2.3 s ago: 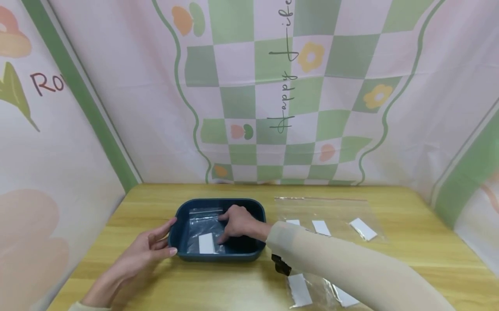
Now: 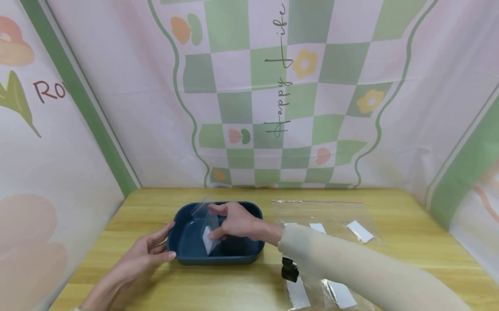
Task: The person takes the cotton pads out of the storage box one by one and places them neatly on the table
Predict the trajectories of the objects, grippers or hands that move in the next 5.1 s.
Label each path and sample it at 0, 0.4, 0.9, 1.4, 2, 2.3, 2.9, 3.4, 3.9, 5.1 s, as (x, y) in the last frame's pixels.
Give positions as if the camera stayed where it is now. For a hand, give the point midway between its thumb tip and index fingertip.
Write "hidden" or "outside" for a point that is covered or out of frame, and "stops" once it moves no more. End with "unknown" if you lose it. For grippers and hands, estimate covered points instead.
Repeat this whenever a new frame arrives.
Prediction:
clear zip bag with white cotton pad: (207, 228) (215, 221) (234, 222) (268, 228) (303, 249) (325, 253) (361, 271) (375, 283) (381, 284) (382, 286)
right hand: (218, 220) (227, 210) (250, 208) (285, 220) (322, 239) (345, 244) (385, 260) (402, 274) (402, 275) (406, 279)

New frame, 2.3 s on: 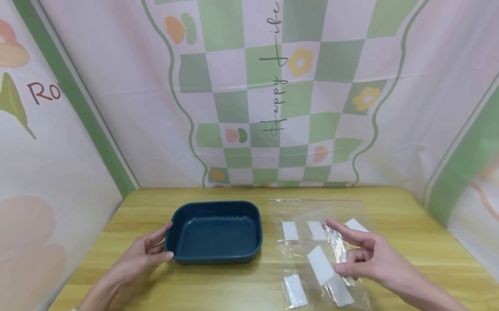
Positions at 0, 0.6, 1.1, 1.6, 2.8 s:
clear zip bag with white cotton pad: (322, 251) (359, 268) (373, 280) (379, 281) (380, 283)
right hand: (341, 242) (383, 257) (400, 271) (400, 272) (404, 276)

